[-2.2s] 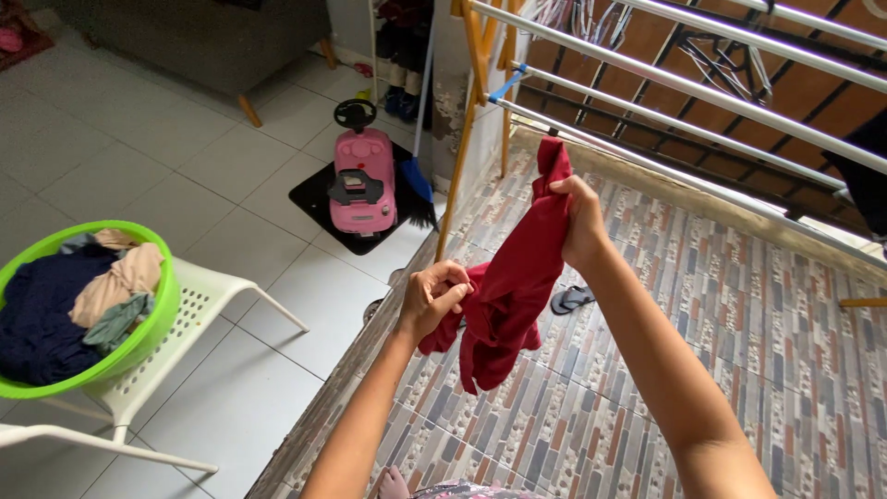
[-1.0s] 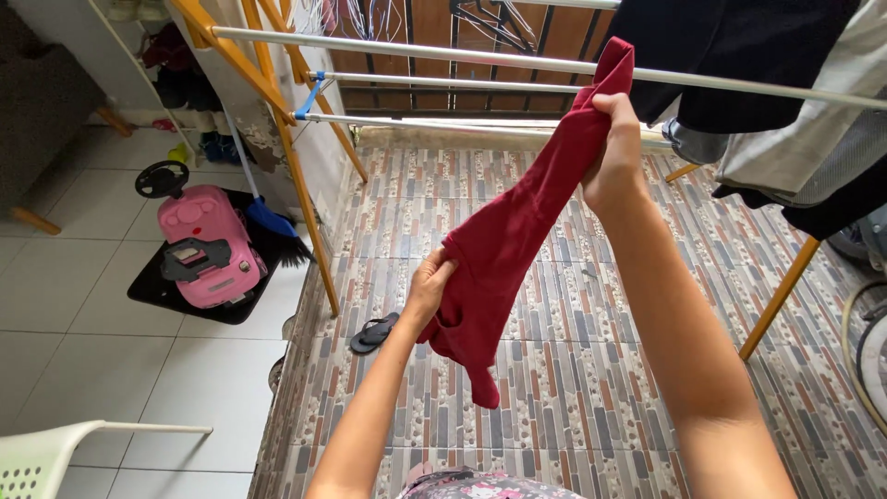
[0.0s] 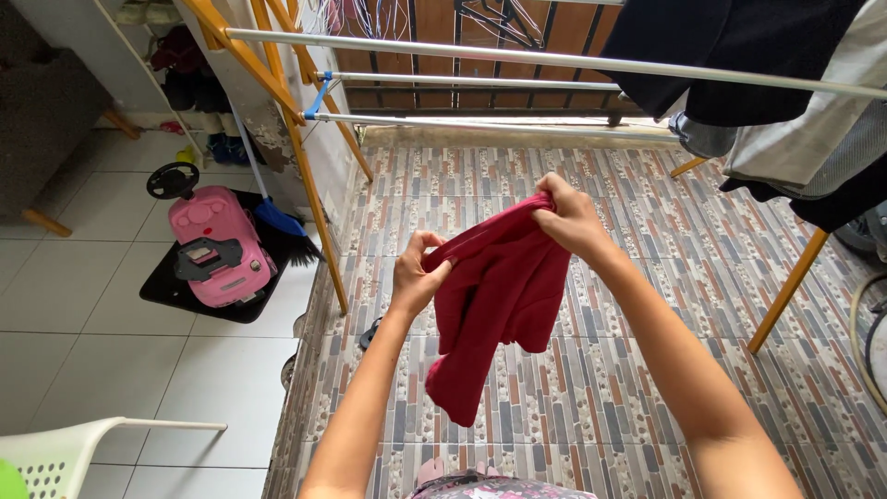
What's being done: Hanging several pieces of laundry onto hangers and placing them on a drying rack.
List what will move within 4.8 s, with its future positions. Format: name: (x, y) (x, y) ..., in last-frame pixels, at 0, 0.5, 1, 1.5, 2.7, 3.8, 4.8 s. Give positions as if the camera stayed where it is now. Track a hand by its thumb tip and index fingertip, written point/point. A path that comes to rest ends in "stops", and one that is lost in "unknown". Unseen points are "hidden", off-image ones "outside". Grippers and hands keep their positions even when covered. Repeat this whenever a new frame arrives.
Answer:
red t-shirt: (496, 291) (471, 309) (481, 310) (477, 322) (460, 328) (423, 264) (292, 176)
left hand: (448, 260)/(440, 245) (424, 250)/(436, 246) (454, 261)/(479, 239) (426, 295)/(440, 273) (421, 266)/(424, 239) (366, 224)/(371, 233) (236, 119)/(244, 127)
right hand: (540, 213)/(537, 203) (513, 278)/(482, 265) (527, 309)/(528, 297) (533, 293)/(531, 280) (526, 241)/(508, 229) (465, 178)/(440, 175) (321, 111)/(323, 115)

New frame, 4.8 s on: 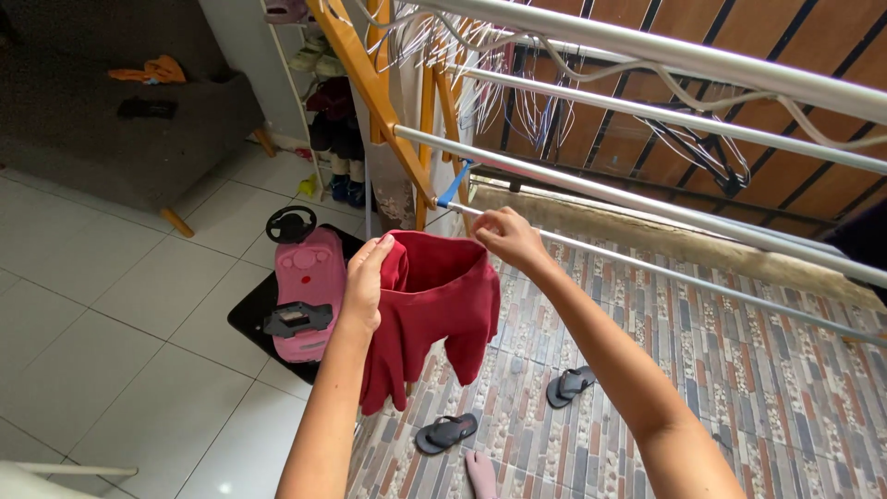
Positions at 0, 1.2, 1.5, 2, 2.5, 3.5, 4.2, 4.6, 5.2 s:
red t-shirt: (427, 308) (443, 261) (439, 267) (446, 269) (448, 270) (436, 298) (423, 355) (419, 406) (468, 419)
thin wire hanger: hidden hidden hidden hidden hidden (574, 32) (680, 105) (604, 218) (662, 406)
left hand: (387, 240)/(392, 251) (419, 191)/(427, 194) (418, 193)/(426, 195) (420, 199)/(428, 201) (434, 193)/(440, 196) (434, 223)/(438, 226) (419, 283)/(425, 287) (434, 320)/(439, 326) (496, 346)/(501, 350)
right hand: (477, 232)/(476, 233) outside outside outside outside outside (728, 12)/(711, 22) (666, 177)/(659, 202) (672, 361)/(677, 390)

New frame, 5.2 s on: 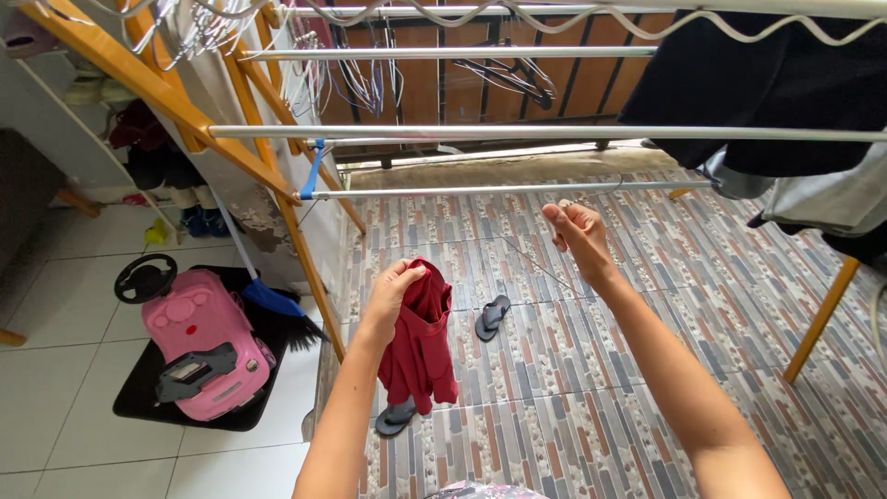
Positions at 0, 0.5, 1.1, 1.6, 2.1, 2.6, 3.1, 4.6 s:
red t-shirt: (420, 340) (474, 328) (556, 292) (712, 260) (726, 340) (681, 385) (674, 360) (688, 311)
thin wire hanger: (557, 249) (646, 286) (634, 298) (766, 286) (845, 242) (719, 291) (784, 318) (729, 224)
left hand: (420, 269)/(425, 271) (470, 263)/(479, 259) (638, 275)/(637, 269) (631, 317)/(631, 304) (664, 370)/(660, 352) (643, 335)/(633, 331) (556, 289)/(558, 279) (635, 222)/(617, 224)
right hand: (551, 211)/(563, 235) (659, 259)/(653, 265) (638, 289)/(646, 290) (813, 247)/(824, 260) (835, 237)/(844, 244) (715, 275)/(719, 286) (776, 275)/(772, 281) (847, 235)/(861, 238)

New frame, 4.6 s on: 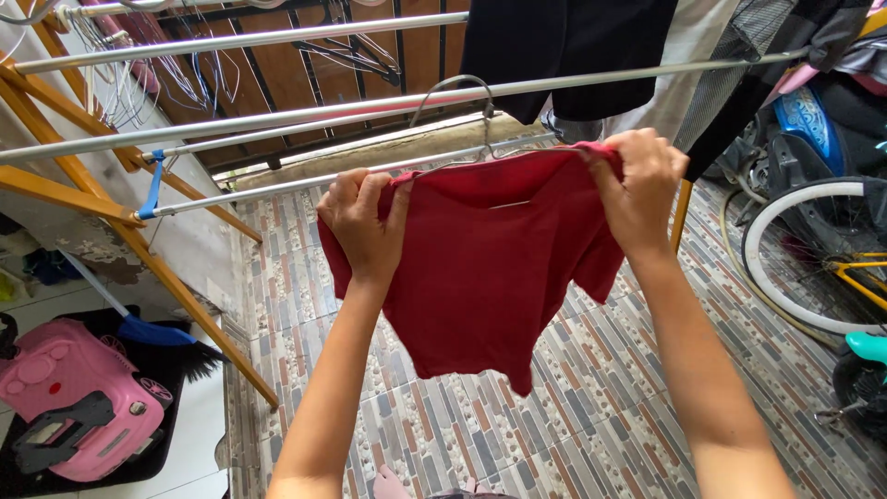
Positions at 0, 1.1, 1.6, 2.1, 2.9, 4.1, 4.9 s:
red t-shirt: (478, 263) (512, 263) (529, 291) (421, 169) (396, 152) (394, 88) outside
thin wire hanger: (491, 173) (549, 185) (551, 200) (489, 90) (448, 103) outside outside
left hand: (412, 189)/(399, 194) (449, 299)/(429, 280) (408, 298)/(397, 299) (305, 149)/(317, 141) (291, 122)/(302, 114) (253, 18)/(268, 21) outside
right hand: (580, 163)/(595, 163) (643, 206)/(630, 206) (629, 215)/(634, 227) (547, 125)/(541, 136) (506, 106)/(517, 123) outside outside

